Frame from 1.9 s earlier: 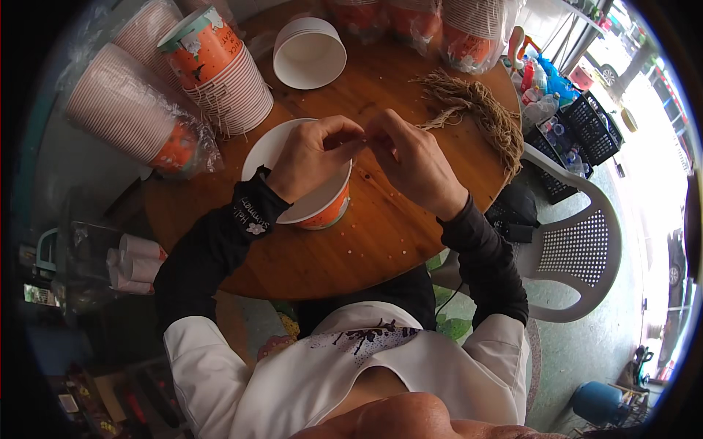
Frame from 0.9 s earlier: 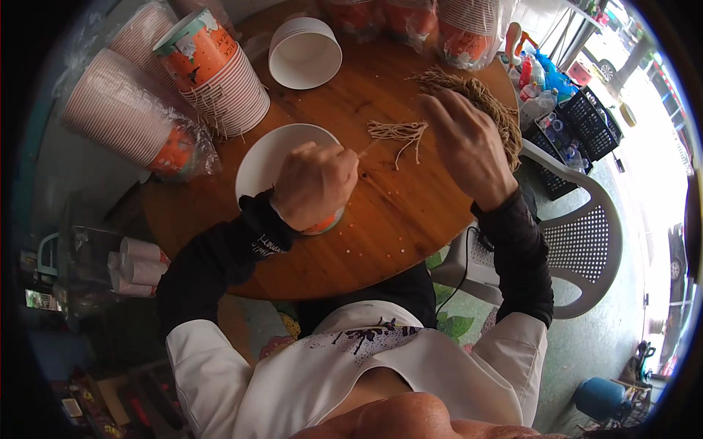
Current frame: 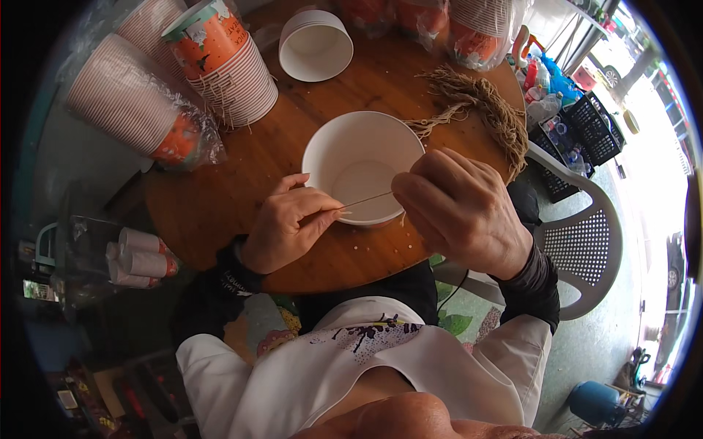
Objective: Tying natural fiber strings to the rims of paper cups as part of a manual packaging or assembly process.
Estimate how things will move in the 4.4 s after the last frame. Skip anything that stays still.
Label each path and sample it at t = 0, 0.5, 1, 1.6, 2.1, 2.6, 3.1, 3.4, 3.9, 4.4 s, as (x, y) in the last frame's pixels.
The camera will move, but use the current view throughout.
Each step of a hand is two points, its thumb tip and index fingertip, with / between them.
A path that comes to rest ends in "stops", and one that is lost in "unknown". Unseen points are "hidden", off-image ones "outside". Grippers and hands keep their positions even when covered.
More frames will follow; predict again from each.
orange printed paper cup: (362, 168) (366, 159) (350, 169) (350, 188) (360, 188) (361, 186) (351, 188) (332, 184) (326, 145) (329, 138)
single tan fiber string: (368, 200) (424, 163) (409, 159) (409, 157) (418, 159) (430, 153) (391, 191) (364, 203) (316, 226) (301, 207)
left hand: (338, 219)/(340, 218) (339, 204)/(342, 202) (279, 178)/(294, 184) (390, 144)/(398, 157) (418, 150)/(409, 149) (426, 153)/(423, 148) (387, 140)/(381, 149) (374, 163)/(365, 183) (327, 193)/(337, 171) (329, 165)/(340, 136)
right hand: (416, 213)/(413, 190) (463, 155)/(463, 146) (514, 136)/(501, 131) (464, 146)/(458, 171) (440, 150)/(424, 148) (438, 155)/(434, 156) (458, 181)/(458, 184) (385, 237)/(390, 234) (341, 246)/(340, 242) (328, 246)/(331, 245)

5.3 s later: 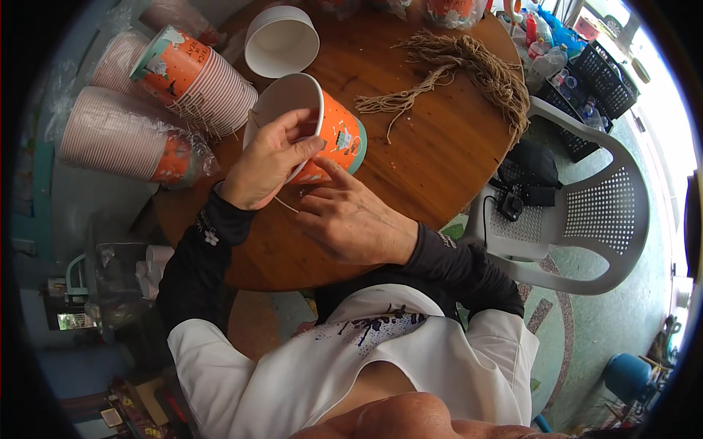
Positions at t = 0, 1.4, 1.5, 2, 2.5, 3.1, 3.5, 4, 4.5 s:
orange printed paper cup: (308, 130) (305, 138) (303, 138) (306, 138) (302, 137) (288, 142) (288, 141) (313, 147) (315, 140)
single tan fiber string: (286, 204) (319, 153) (321, 154) (324, 156) (321, 164) (318, 140) (326, 149) (315, 141) (321, 141)
left hand: (318, 137)/(327, 111) (327, 207)/(336, 200) (310, 177)/(316, 166) (314, 139)/(321, 128) (326, 142)/(328, 136) (307, 139)/(307, 134) (308, 154)/(304, 149) (308, 142)/(304, 134) (316, 158)/(315, 159)
right hand: (316, 227)/(321, 227) (364, 140)/(362, 144) (357, 143)/(356, 147) (351, 142)/(351, 147) (342, 142)/(346, 138) (342, 164)/(340, 150) (348, 126)/(339, 120) (324, 146)/(327, 147) (332, 141)/(333, 136)

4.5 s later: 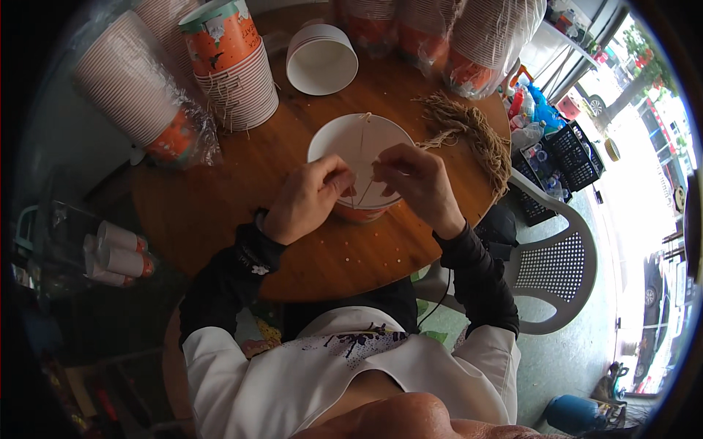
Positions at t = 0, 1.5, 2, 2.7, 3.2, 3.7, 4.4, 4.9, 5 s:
orange printed paper cup: (360, 166) (378, 169) (384, 171) (386, 166) (385, 164) (379, 165) (384, 168) stops
single tan fiber string: (366, 168) (395, 176) (399, 173) (397, 164) (407, 173) (403, 171) (399, 172) stops
left hand: (357, 181)/(350, 182) (377, 187)/(372, 181) (373, 170)/(374, 164) (396, 183)/(403, 183) (393, 174)/(400, 174) (393, 179)/(387, 181) (390, 171)/(395, 173) stops
right hand: (379, 172)/(379, 167) (413, 189)/(409, 181) (416, 178)/(411, 166) (412, 167)/(409, 156) (419, 183)/(420, 172) (428, 165)/(429, 159) (416, 189)/(417, 180) (409, 178)/(406, 166) (407, 181)/(404, 170)

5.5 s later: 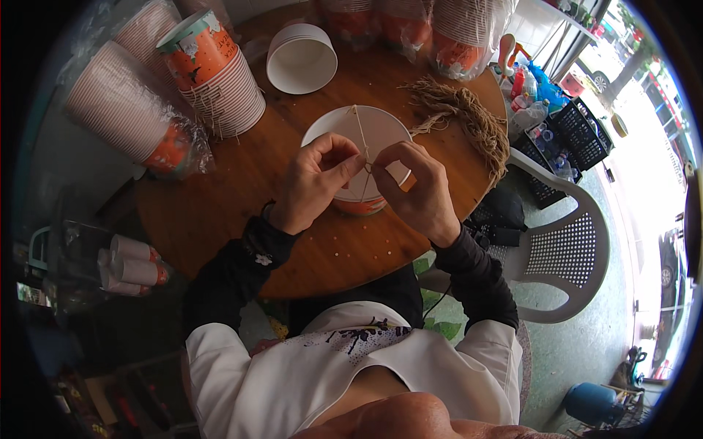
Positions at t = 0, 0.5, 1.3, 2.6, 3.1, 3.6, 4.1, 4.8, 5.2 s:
orange printed paper cup: (357, 159) (353, 159) (354, 161) (371, 169) (375, 155) (362, 140) (247, 22) (200, 49) (200, 49)
single tan fiber string: (367, 164) (366, 165) (365, 160) (365, 164) (389, 171) (375, 182) hidden hidden hidden
left hand: (362, 159)/(363, 156) (358, 166)/(362, 158) (359, 165)/(365, 164) (368, 163)/(369, 156) (368, 197)/(363, 196) (359, 187)/(359, 181) (196, 55)/(195, 53) (264, 128)/(261, 127) (292, 123)/(294, 121)
right hand: (382, 174)/(384, 166) (380, 170)/(382, 162) (380, 158)/(378, 148) (384, 161)/(377, 136) (448, 102)/(450, 93) (421, 183)/(416, 174) (407, 215)/(404, 199) (410, 213)/(406, 202) (401, 170)/(399, 161)

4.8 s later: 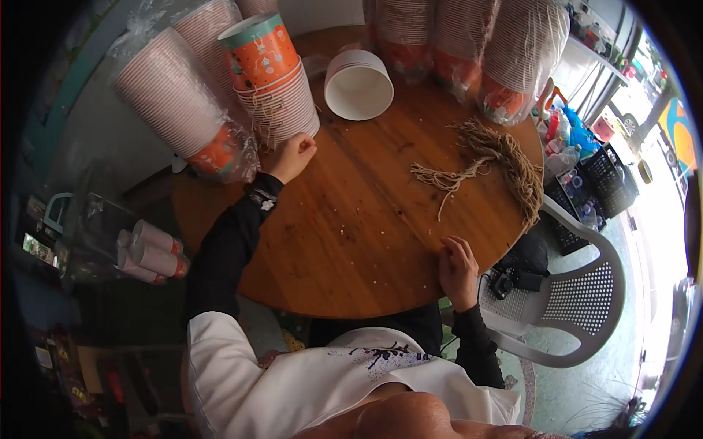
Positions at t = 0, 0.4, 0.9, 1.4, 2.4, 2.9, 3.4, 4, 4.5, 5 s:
orange printed paper cup: (359, 90) (359, 90) (356, 88) (344, 93) (356, 130) (350, 126) (350, 126) (350, 126) (375, 129) (378, 128)
bundle of tan fiber strings: (501, 157) (501, 157) (501, 157) (501, 157) (498, 158) (466, 181) (478, 175) stops
left hand: (317, 147)/(314, 146) (343, 146)/(344, 145) (349, 148)/(352, 150) (345, 143)/(347, 144) (314, 136)/(300, 126) (359, 177)/(365, 193) (370, 184)/(368, 187) (362, 165)/(344, 149) (385, 173)/(382, 160) (381, 173)/(378, 169)
right hand: (449, 250)/(446, 239) (446, 209)/(445, 200) (381, 78)/(384, 67) (364, 70)/(353, 64) (443, 208)/(438, 201) (383, 187)/(385, 184) (381, 189)/(381, 183) (397, 170)/(395, 169) (405, 154)/(405, 153) (397, 161)/(397, 160)

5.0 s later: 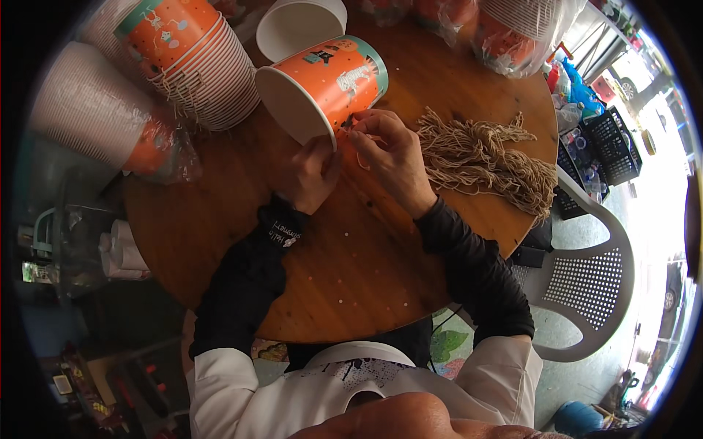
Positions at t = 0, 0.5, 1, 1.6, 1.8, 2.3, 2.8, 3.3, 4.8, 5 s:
orange printed paper cup: (322, 90) (323, 92) (328, 96) (333, 112) (334, 105) (273, 120) (264, 129) (251, 132) (272, 152) (267, 154)
single tan fiber string: (359, 156) (358, 158) (360, 161) (395, 165) (377, 163) (377, 142) (363, 162) (394, 154) (419, 138) (428, 145)
bundle of tan fiber strings: (485, 162) (485, 162) (485, 162) (485, 162) (474, 153) (491, 109) stops
left hand: (339, 151)/(334, 146) (341, 156)/(339, 149) (340, 149)/(337, 123) (343, 146)/(344, 140) (337, 149)/(336, 142) (304, 160)/(301, 152) (292, 169)/(291, 165) (309, 187)/(311, 184) (336, 156)/(338, 152) (337, 157)/(341, 153)
right hand: (356, 135)/(357, 133) (355, 134)/(359, 135) (355, 137)/(362, 135) (425, 157)/(438, 160) (479, 171)/(492, 171) (515, 104)/(518, 101) (379, 125)/(377, 117) (325, 165)/(326, 163) (354, 157)/(352, 151) (356, 158)/(357, 154)

